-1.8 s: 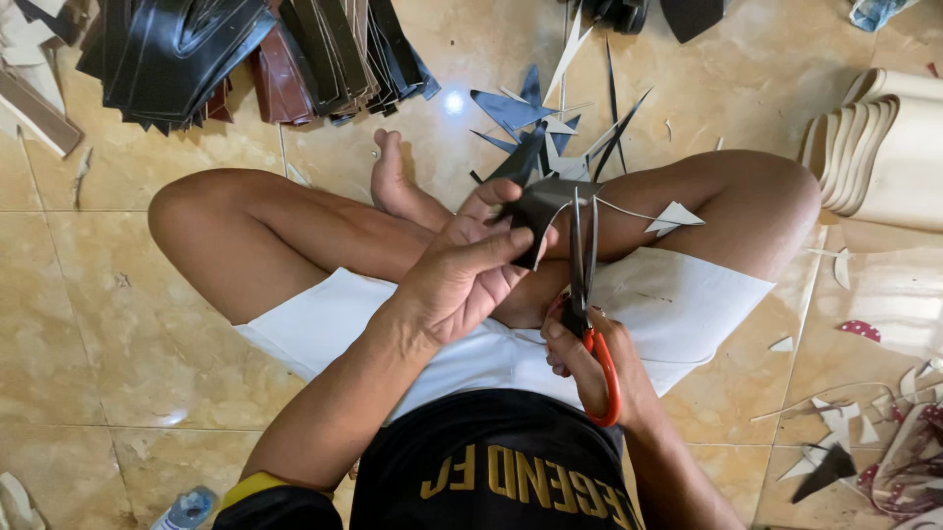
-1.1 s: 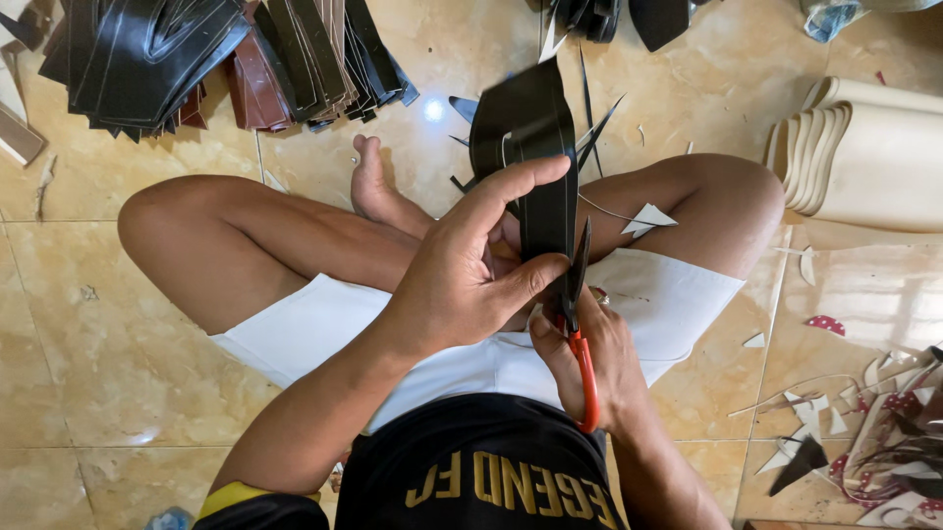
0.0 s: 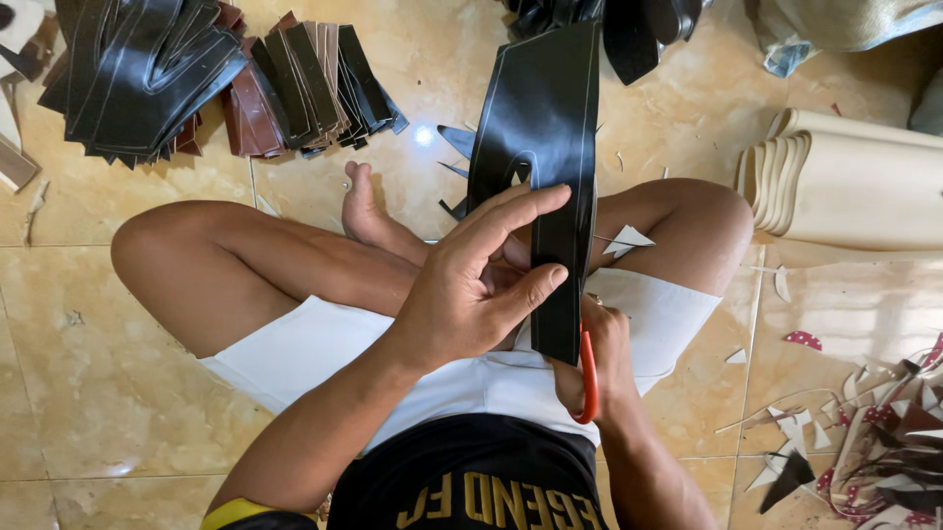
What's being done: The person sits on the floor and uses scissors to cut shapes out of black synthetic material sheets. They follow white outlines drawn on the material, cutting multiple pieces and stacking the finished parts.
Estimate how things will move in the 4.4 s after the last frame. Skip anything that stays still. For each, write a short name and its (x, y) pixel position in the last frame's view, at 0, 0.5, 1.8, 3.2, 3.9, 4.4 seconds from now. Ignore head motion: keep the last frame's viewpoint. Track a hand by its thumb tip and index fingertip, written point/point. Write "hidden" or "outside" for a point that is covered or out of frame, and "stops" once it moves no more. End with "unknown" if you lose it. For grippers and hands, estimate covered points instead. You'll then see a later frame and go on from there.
orange-handled scissors: (585, 353) (570, 366) (569, 355) (593, 328) (568, 344) (546, 349)
black V-shaped piece: (553, 162) (518, 200) (533, 226) (562, 285) (457, 152) (506, 182)
left hand: (559, 275)/(561, 194) (521, 225)/(507, 144) (542, 266)/(538, 183) (571, 321)/(575, 245) (461, 217)/(444, 153) (503, 242)/(484, 173)
right hand: (544, 329)/(558, 324) (536, 375)/(534, 381) (532, 346)/(542, 351) (548, 320)/(562, 309) (542, 352)/(546, 348) (516, 351)/(520, 353)

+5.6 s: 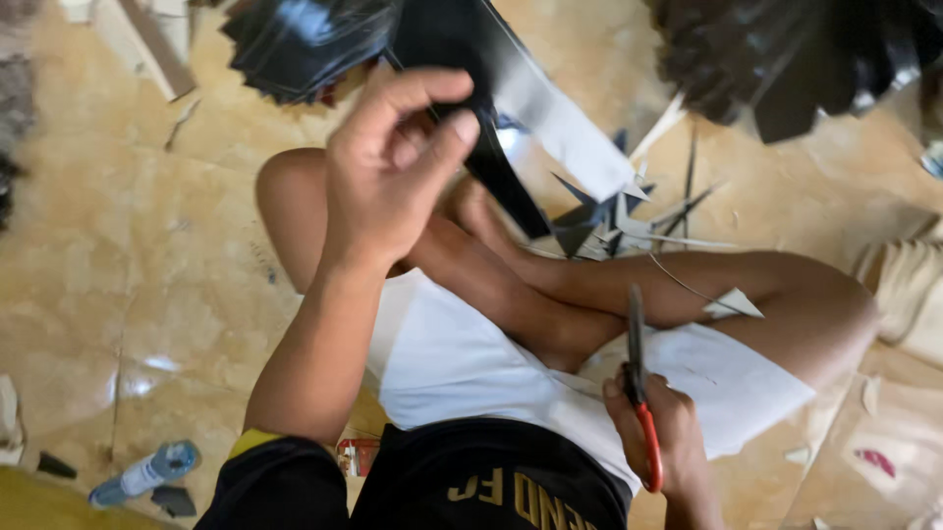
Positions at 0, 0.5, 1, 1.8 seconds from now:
orange-handled scissors: (638, 383) (679, 357) (795, 473) (756, 438)
black V-shaped piece: (486, 81) (317, 21) stops
bunch of black and white offcuts: (604, 213) (604, 213) (625, 191) (622, 184)
left hand: (463, 128)/(455, 94) (480, 177)/(479, 129) (690, 243)/(692, 229) (622, 218)/(636, 198)
right hand: (609, 385)/(617, 382) (649, 358)/(655, 369) (765, 448)/(749, 456) (733, 423)/(723, 443)

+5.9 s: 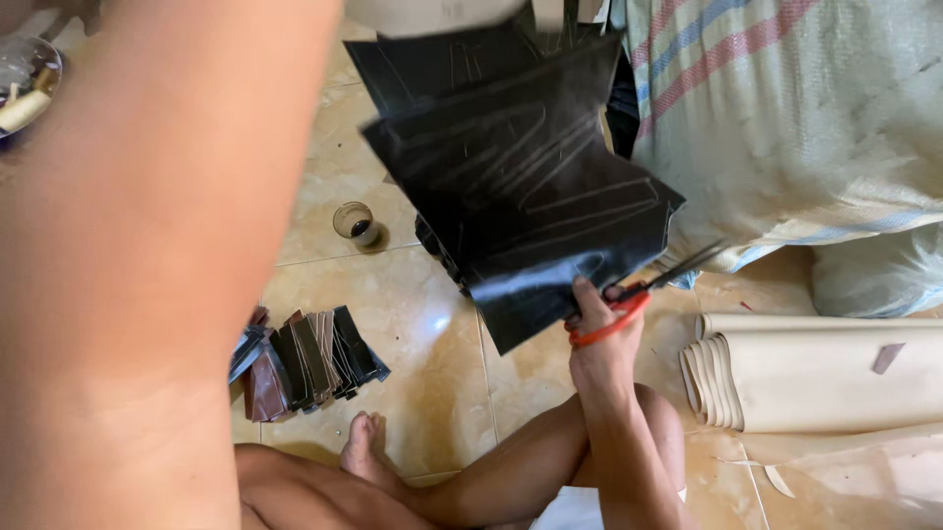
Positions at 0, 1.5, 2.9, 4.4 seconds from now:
orange-handled scissors: (637, 291) (724, 429) outside outside
large black sheet with white outlines: (523, 199) outside (568, 469) (555, 500)
left hand: outside outside outside/(559, 525) outside
right hand: (586, 276)/(609, 283) (751, 448)/(697, 458) outside outside

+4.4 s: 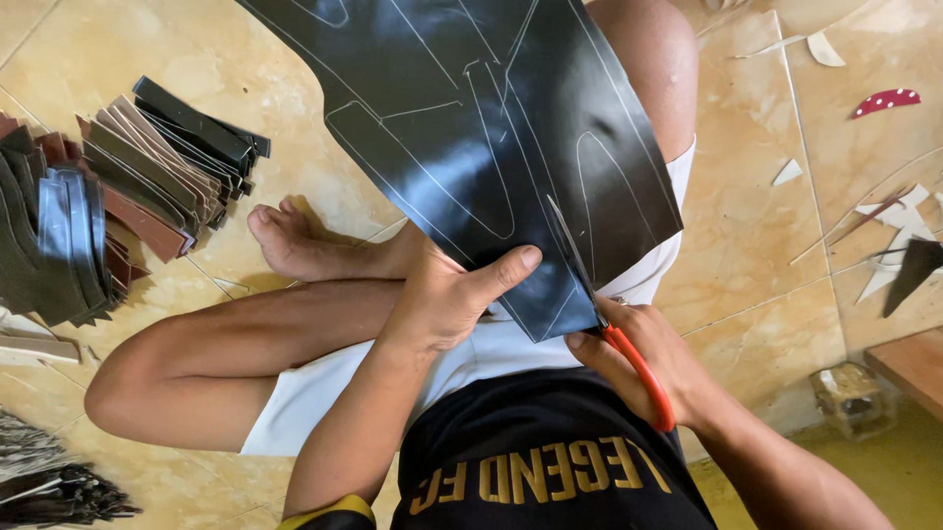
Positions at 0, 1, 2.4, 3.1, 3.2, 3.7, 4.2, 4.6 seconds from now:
orange-handled scissors: (600, 317) (588, 295) (585, 271) (656, 349) (662, 360) (643, 339) (647, 339) (767, 441)
large black sheet with white outlines: (494, 140) (482, 125) (472, 150) (585, 183) (616, 211) (601, 156) (594, 197) (719, 319)
left hand: (533, 256)/(516, 181) (525, 251)/(513, 194) (436, 235)/(391, 129) (482, 264)/(466, 100) (503, 273)/(508, 112) (492, 269)/(450, 113) (472, 302)/(451, 149) (505, 214)/(666, 212)
right hand: (573, 338)/(580, 326) (571, 346)/(576, 324) (569, 306)/(580, 318) (633, 391)/(634, 372) (640, 399)/(648, 384) (618, 391)/(630, 389) (631, 387)/(642, 360) (703, 385)/(682, 365)

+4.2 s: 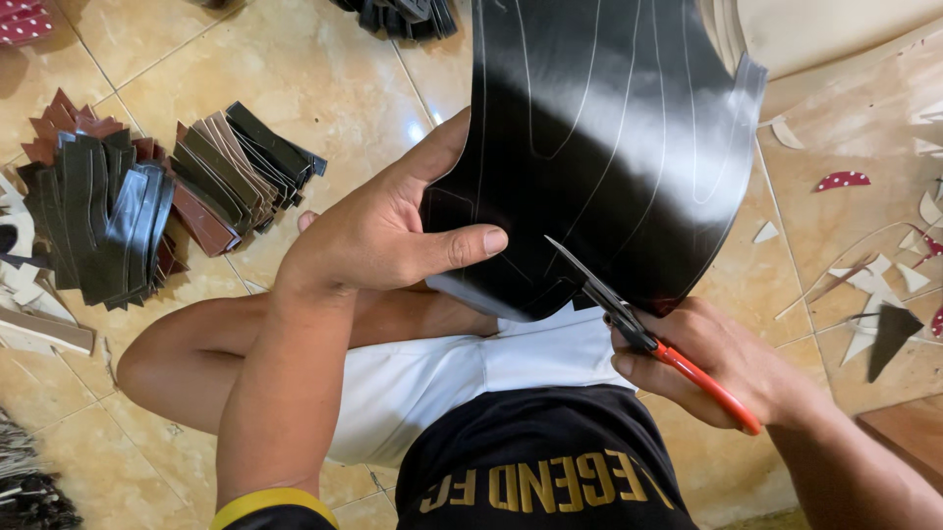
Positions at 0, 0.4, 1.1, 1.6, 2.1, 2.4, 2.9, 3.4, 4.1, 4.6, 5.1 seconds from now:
orange-handled scissors: (634, 327) (738, 431) (597, 330) (607, 353) (603, 308) (627, 302) (650, 286) (594, 313) (571, 360) (622, 377) (605, 364)
large black sheet with white outlines: (597, 162) (680, 260) (598, 204) (588, 208) (563, 182) (547, 182) (547, 181) (547, 186) (606, 215) (627, 218) (633, 214)
left hand: (496, 246)/(500, 116) (535, 158)/(649, 189) (542, 252)/(544, 236) (526, 243)/(529, 217) (490, 230)/(492, 215) (473, 226)/(471, 210) (474, 238)/(473, 221) (443, 256)/(447, 242) (471, 341)/(476, 311) (531, 294)/(545, 214) (527, 309)/(514, 193)
right hand: (618, 367)/(629, 349) (682, 379)/(664, 364) (568, 342)/(562, 355) (588, 377)/(590, 401) (589, 344)/(603, 364) (630, 348)/(632, 374) (645, 321)/(687, 325) (587, 349)/(602, 364) (559, 392)/(578, 433) (603, 401)/(612, 407) (585, 390)/(600, 400)

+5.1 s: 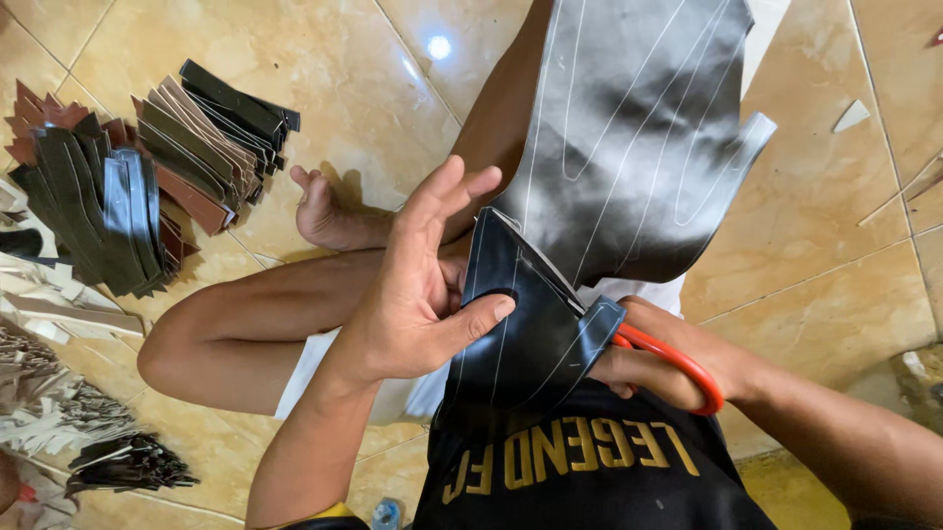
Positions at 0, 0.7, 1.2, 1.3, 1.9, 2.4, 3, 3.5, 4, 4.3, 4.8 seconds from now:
orange-handled scissors: (619, 333) (640, 363) (626, 398) (626, 392) (608, 314) (595, 207) (596, 159) (504, 295) (490, 286) (511, 268) (509, 285)
large black sheet with white outlines: (626, 162) (621, 161) (609, 155) (610, 152) (603, 139) (597, 118) stops
tapered black piece with white outline: hidden hidden hidden hidden (504, 367) (533, 362) (348, 174) (217, 196) (226, 180) (213, 178) (240, 199)
left hand: (506, 304)/(468, 168) (493, 276)/(484, 272) (499, 281)/(494, 286) (492, 281)/(488, 284) (463, 295)/(463, 291) (450, 308)/(474, 282) (363, 261)/(258, 200) (311, 291)/(201, 230) (346, 290)/(226, 226) (345, 297)/(222, 221) (341, 288)/(207, 210)
right hand: (597, 366)/(616, 373) (587, 386)/(595, 412) (569, 394)/(586, 432) (571, 391)/(592, 430) (599, 347)/(638, 361) (544, 301)/(535, 281) (523, 190)/(507, 169) (482, 337)/(491, 300) (456, 323)/(475, 288) (483, 297)/(504, 292) (467, 304)/(482, 294)

